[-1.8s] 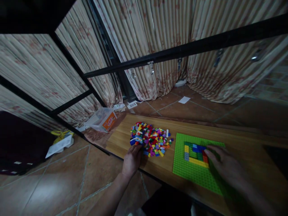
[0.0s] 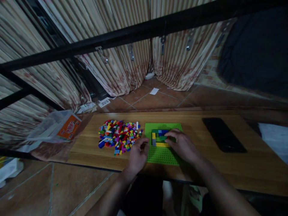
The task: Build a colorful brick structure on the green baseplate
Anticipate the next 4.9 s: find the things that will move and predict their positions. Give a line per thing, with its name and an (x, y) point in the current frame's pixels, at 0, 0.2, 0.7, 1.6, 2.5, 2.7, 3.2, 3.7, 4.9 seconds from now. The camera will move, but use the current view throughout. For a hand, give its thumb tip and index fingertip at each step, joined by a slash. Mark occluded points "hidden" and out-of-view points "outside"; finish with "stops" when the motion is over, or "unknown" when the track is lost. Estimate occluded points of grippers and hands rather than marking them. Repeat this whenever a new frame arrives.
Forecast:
dark green brick: (163, 139) (163, 139) (159, 140) (160, 136) (160, 136) (160, 136) (160, 136) (160, 136) (137, 143)
left hand: (149, 144)/(150, 141) (149, 147)/(150, 141) (150, 149)/(153, 140) (145, 151)/(148, 141) (112, 134)/(112, 130) (116, 135)/(116, 132) (106, 136)/(109, 131) (102, 130)/(107, 127) (133, 147)/(131, 143)
right hand: (166, 139)/(163, 137) (166, 139)/(163, 137) (163, 141)/(160, 138) (162, 137)/(162, 136) (161, 138)/(161, 135) (161, 138)/(161, 135) (161, 138)/(161, 135) (161, 138)/(161, 135) (140, 146)/(140, 147)

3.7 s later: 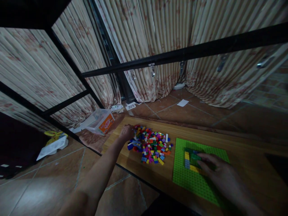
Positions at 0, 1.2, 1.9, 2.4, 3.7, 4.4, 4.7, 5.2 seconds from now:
dark green brick: (196, 157) (168, 156) hidden hidden hidden (167, 156) stops
gray brick: hidden (162, 154) (165, 159) (166, 161) (193, 161) (194, 162) hidden hidden
left hand: (133, 132)/(136, 130) (166, 160)/(162, 155) (171, 164)/(167, 160) (175, 168)/(172, 163) (183, 163)/(187, 158) (187, 168)/(194, 160) (186, 172)/(195, 163) (185, 173)/(192, 162)
right hand: (199, 161)/(197, 156) (172, 161)/(171, 162) (172, 159)/(167, 155) (170, 160)/(166, 162) (198, 163)/(195, 161) (196, 164)/(194, 161) (199, 163)/(194, 160) (201, 162)/(199, 162)

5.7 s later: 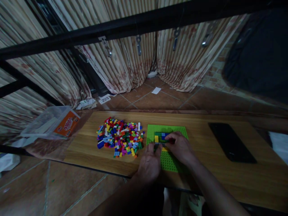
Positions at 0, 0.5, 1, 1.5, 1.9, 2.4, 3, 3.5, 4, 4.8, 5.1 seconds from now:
small lavender brick: hidden hidden hidden hidden (143, 141) (147, 146) (171, 128) (165, 139) stops
lime green brick: hidden hidden hidden hidden (141, 144) (147, 155) (139, 144) (134, 142) (130, 139) stops
left hand: (158, 155)/(162, 145) (157, 158)/(161, 145) (121, 140)/(122, 128) (126, 137)/(127, 130) (144, 152)/(141, 143) (146, 149)/(148, 149) (135, 141)/(139, 138) (127, 136)/(128, 133) (128, 138)/(128, 135) stops
right hand: (168, 143)/(165, 140) (166, 142)/(164, 139) (168, 140)/(166, 139) (168, 137)/(165, 137) (147, 153)/(144, 138) (149, 149)/(145, 149) (171, 131)/(168, 130) (167, 140)/(165, 140) (165, 142)/(163, 142) (164, 138)/(162, 140) (164, 138)/(162, 141)

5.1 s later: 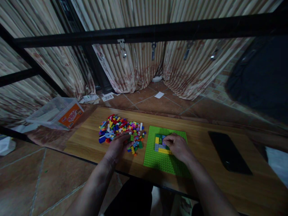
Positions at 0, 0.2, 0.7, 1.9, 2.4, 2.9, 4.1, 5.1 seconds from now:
dark green brick: (141, 145) (141, 145) (141, 145) (141, 145) (141, 145) (141, 145) (141, 145) (167, 145)
lime green brick: (132, 137) (132, 138) (131, 138) (126, 140) (129, 140) (136, 143) hidden hidden
left hand: (130, 136)/(131, 134) (130, 136)/(131, 133) (129, 137)/(130, 133) (124, 138)/(124, 134) (126, 139)/(128, 135) (132, 141)/(134, 136) (129, 133)/(131, 128) (153, 152)/(156, 141)
right hand: (165, 141)/(162, 143) (165, 140)/(163, 144) (165, 142)/(161, 141) (164, 143)/(160, 145) (165, 141)/(164, 143) (164, 143)/(171, 145) (140, 149)/(140, 143) (167, 138)/(169, 134)

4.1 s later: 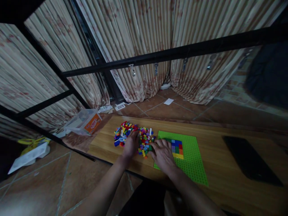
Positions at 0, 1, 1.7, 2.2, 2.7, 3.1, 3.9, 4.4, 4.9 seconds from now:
green baseplate with brick structure: (179, 155) (179, 155) (179, 155) (179, 155) (179, 155) (179, 155) (179, 155) (185, 162) (176, 158)
dark green brick: (151, 148) (176, 148) (176, 149) (176, 149) hidden hidden hidden hidden (177, 153)
small lavender brick: hidden (173, 147) (173, 147) (173, 147) hidden hidden hidden hidden (178, 150)
left hand: (139, 137)/(141, 132) (162, 154)/(164, 144) (165, 157)/(168, 145) (165, 158)/(169, 146) (168, 158)/(170, 147) (168, 158)/(169, 147) (169, 157)/(169, 146) (174, 152)/(185, 141) (168, 142)/(170, 140)
right hand: (150, 151)/(149, 146) (176, 142)/(178, 138) (170, 147)/(171, 143) (177, 142)/(175, 139) (175, 141)/(173, 142) (173, 142)/(171, 142) (176, 143)/(171, 141) (198, 151)/(193, 150) (188, 151)/(187, 153)

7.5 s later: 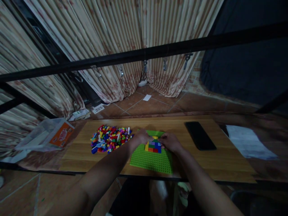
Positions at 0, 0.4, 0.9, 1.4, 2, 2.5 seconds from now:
left hand: (153, 139)/(149, 140) (146, 139)/(146, 142) (151, 150)/(152, 142) (154, 150)/(153, 142) (154, 152)/(153, 142) (139, 168)/(142, 162)
right hand: (158, 140)/(160, 140) (162, 137)/(163, 140) (163, 141)/(162, 143) (159, 140)/(158, 142) (164, 141)/(164, 142) (165, 142)/(166, 142)

